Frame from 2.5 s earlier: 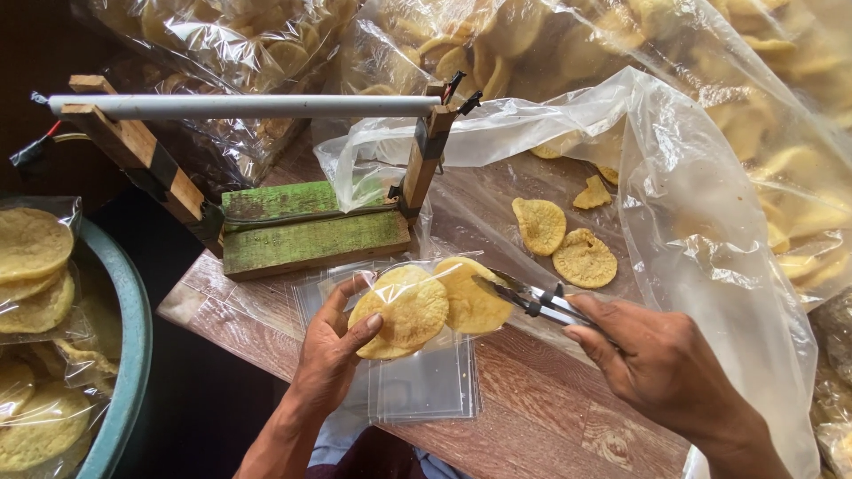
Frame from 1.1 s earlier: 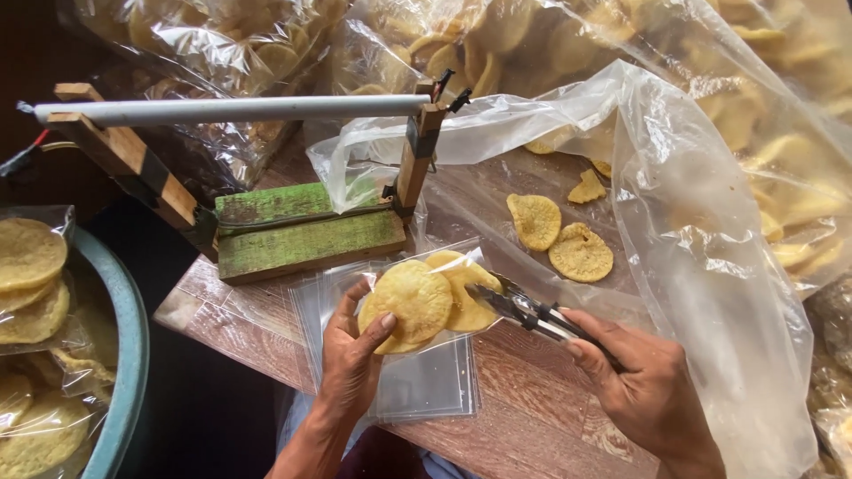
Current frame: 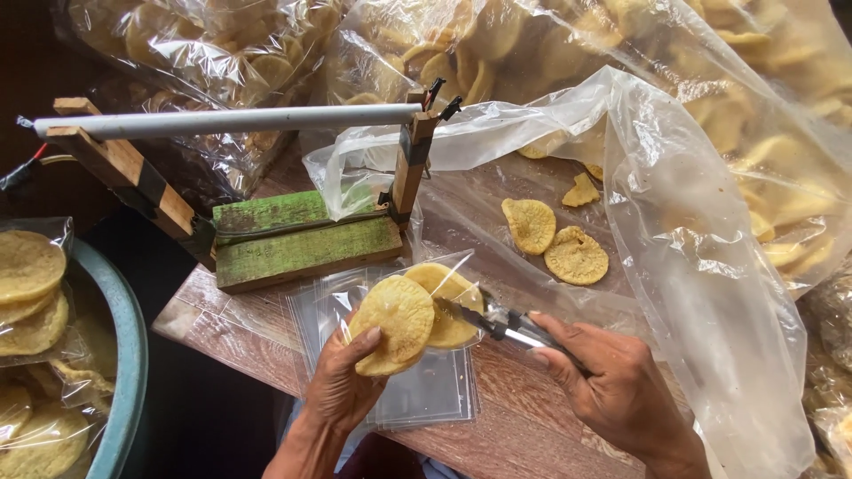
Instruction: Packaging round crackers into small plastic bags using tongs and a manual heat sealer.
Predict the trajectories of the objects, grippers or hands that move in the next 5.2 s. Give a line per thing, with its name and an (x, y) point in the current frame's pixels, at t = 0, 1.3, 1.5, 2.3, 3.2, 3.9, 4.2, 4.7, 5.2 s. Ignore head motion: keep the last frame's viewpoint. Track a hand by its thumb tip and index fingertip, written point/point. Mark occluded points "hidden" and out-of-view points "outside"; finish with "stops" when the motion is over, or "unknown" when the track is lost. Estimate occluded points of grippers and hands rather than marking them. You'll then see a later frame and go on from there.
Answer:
small clear plastic bag of round crackers: (410, 314) (463, 327) (480, 325) (469, 346) (457, 351) (454, 344) (452, 347) (462, 341) (457, 347)
metal tongs: (509, 329) (560, 326) stops
left hand: (380, 333)/(389, 296) (415, 363)/(411, 298) (412, 381)/(416, 303) (447, 318)/(460, 301) (430, 305)/(441, 294) (417, 297)/(421, 285) (413, 296)/(424, 284) (455, 315)/(456, 281) (448, 307)/(460, 298)
right hand: (537, 360)/(535, 313) (535, 312)/(528, 296) (554, 308)/(553, 288) (511, 320)/(505, 301) (494, 303)/(483, 292) (508, 303)/(511, 297) (503, 306)/(509, 280) (505, 295)/(511, 290) (483, 309)/(484, 297)

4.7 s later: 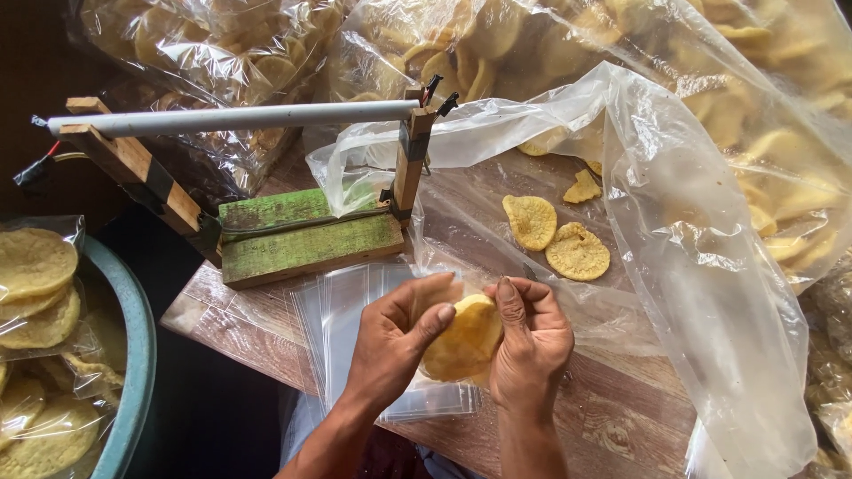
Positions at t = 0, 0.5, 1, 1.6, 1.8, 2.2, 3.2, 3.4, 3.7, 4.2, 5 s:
small clear plastic bag of round crackers: (459, 335) (454, 342) (448, 348) (445, 341) (442, 340) (438, 340) (427, 333) (413, 324) (375, 291) (306, 272) (292, 238)
left hand: (452, 309)/(454, 277) (446, 301)/(457, 293) (438, 301)/(449, 302) (424, 297)/(435, 289) (409, 295)/(415, 281) (397, 292)/(383, 264) (393, 315)/(398, 284) (374, 307)/(378, 277) (333, 281)/(332, 278) (244, 218)/(258, 222) (219, 183)/(235, 195)
right hand: (502, 291)/(508, 286) (480, 304)/(481, 293) (474, 303)/(466, 307) (504, 298)/(507, 288) (502, 300)/(506, 288) (498, 301)/(518, 290) (475, 324)/(483, 287) (460, 316)/(463, 279) (424, 278)/(422, 266) (363, 210)/(359, 216) (353, 174)/(345, 185)

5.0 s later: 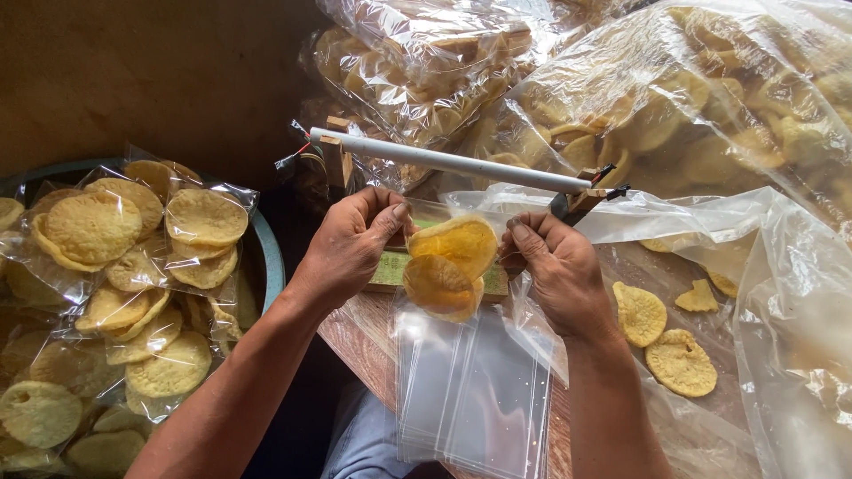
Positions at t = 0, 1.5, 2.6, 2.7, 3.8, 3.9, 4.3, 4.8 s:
small clear plastic bag of round crackers: (447, 263) (450, 237) (451, 261) (456, 275) (485, 342) (483, 346) (468, 330) (458, 289)
left hand: (410, 203)/(414, 215) (410, 173)/(415, 181) (407, 206)/(415, 208) (419, 228)/(419, 214) (479, 300)/(473, 310) (472, 295)/(471, 306) (443, 265)/(443, 268) (420, 230)/(422, 229)
right hand: (517, 224)/(504, 231) (517, 197)/(512, 200) (520, 229)/(510, 230) (528, 245)/(517, 245) (522, 312)/(518, 312) (534, 317)/(528, 315) (556, 309)/(548, 277) (530, 237)/(522, 238)

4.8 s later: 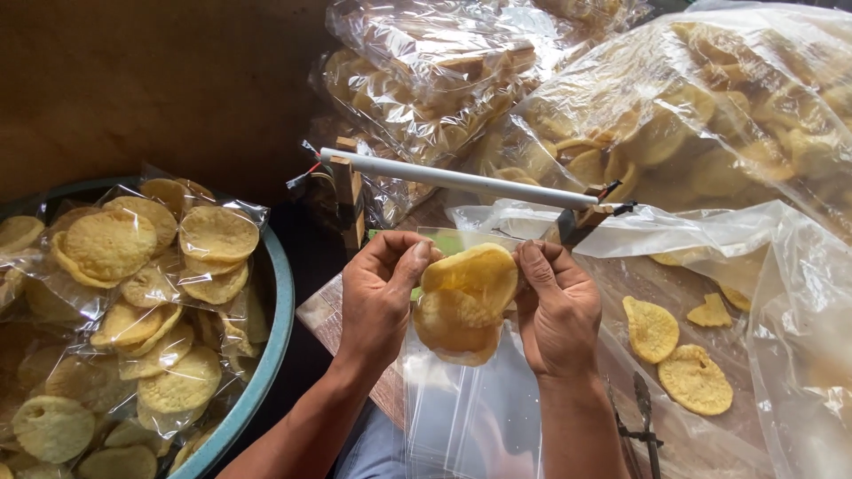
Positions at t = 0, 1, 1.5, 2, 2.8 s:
small clear plastic bag of round crackers: (463, 299) (449, 261) (449, 260) (469, 318) (483, 405)
left hand: (426, 242)/(428, 240) (412, 199)/(416, 201) (414, 199)/(416, 200) (442, 261)/(444, 252) (462, 365)/(465, 375)
right hand: (533, 248)/(526, 249) (510, 217)/(506, 218) (511, 217)/(508, 217) (535, 286)/(528, 282) (571, 370)/(556, 372)

